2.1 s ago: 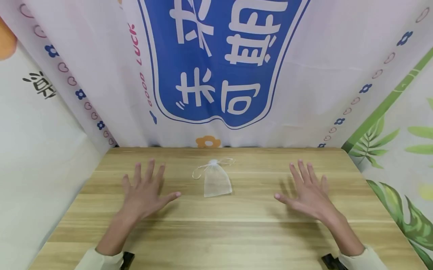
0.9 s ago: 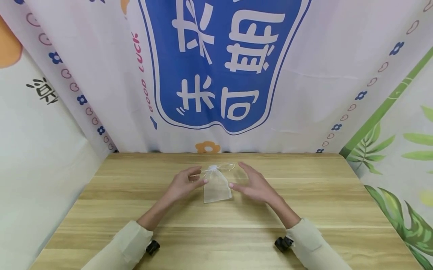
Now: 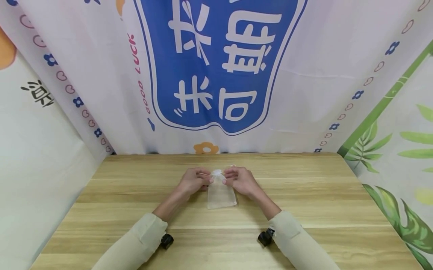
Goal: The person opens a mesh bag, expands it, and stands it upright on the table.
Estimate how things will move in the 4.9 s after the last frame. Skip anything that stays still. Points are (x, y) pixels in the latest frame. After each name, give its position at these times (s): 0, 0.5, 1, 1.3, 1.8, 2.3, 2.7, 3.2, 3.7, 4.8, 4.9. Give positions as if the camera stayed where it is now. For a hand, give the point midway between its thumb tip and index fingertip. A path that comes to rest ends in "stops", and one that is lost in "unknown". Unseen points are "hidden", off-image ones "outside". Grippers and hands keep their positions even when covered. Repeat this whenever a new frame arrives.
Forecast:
white mesh drawstring bag: (221, 191) (223, 192) (226, 192) (230, 196) (231, 198) (232, 199) (232, 200) (233, 200) (234, 196) stops
left hand: (206, 177) (209, 178) (211, 178) (214, 183) (215, 184) (217, 185) (220, 183) (217, 183) (216, 179) (221, 176) (220, 176)
right hand: (217, 177) (219, 178) (222, 178) (225, 179) (228, 180) (230, 181) (229, 182) (233, 181) (239, 177) (235, 173) (235, 174)

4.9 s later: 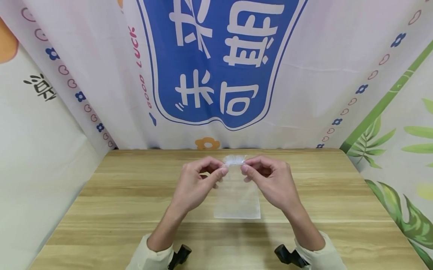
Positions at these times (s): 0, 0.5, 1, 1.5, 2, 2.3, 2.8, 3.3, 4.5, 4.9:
white mesh drawstring bag: (236, 189) (236, 186) (235, 184) (236, 182) (235, 178) (236, 179) (237, 180) (237, 178) (232, 185) (235, 190)

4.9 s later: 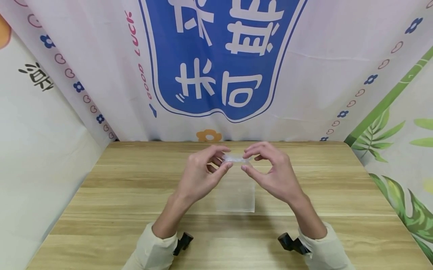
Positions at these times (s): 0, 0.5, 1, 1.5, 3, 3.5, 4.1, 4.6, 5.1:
left hand: (225, 158) (228, 163) (226, 163) (222, 171) (221, 171) (225, 169) (221, 171) (225, 171) (221, 174)
right hand: (238, 162) (235, 167) (236, 167) (238, 171) (242, 168) (240, 170) stops

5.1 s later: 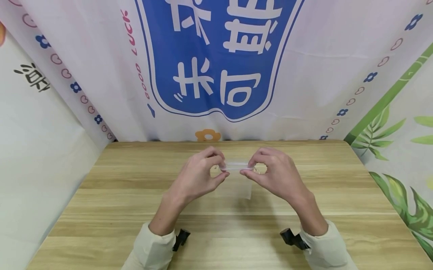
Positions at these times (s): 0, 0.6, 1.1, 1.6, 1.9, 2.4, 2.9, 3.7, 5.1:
white mesh drawstring bag: (236, 180) (236, 175) (235, 176) (236, 175) (235, 175) (236, 168) (240, 152) (243, 149) (233, 174)
left hand: (220, 174) (221, 171) (218, 169) (220, 168) (218, 169) (221, 159) (217, 153) (211, 155) (221, 159)
right hand: (240, 171) (240, 170) (240, 167) (241, 166) (241, 166) (245, 161) (258, 147) (261, 139) (232, 166)

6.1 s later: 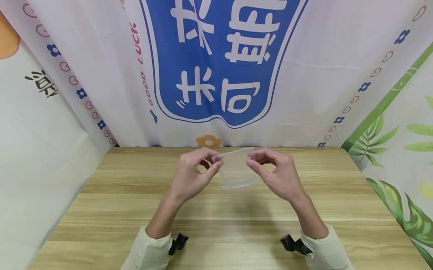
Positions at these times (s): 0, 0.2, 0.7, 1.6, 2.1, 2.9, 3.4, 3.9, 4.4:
white mesh drawstring bag: (237, 168) (237, 171) (238, 176) (234, 178) (234, 176) (233, 174) (234, 180) stops
left hand: (216, 161) (218, 162) (218, 161) (221, 166) stops
right hand: (243, 160) (243, 160) (245, 160) (239, 168) (239, 165) (237, 165) (237, 171) (237, 166) (235, 167)

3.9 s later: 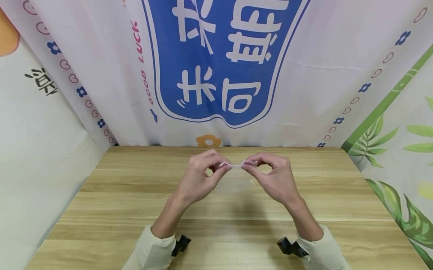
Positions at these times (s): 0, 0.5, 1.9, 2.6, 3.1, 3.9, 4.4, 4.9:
white mesh drawstring bag: (234, 178) (233, 178) (233, 180) (233, 178) (233, 176) (236, 182) (230, 186) (227, 184)

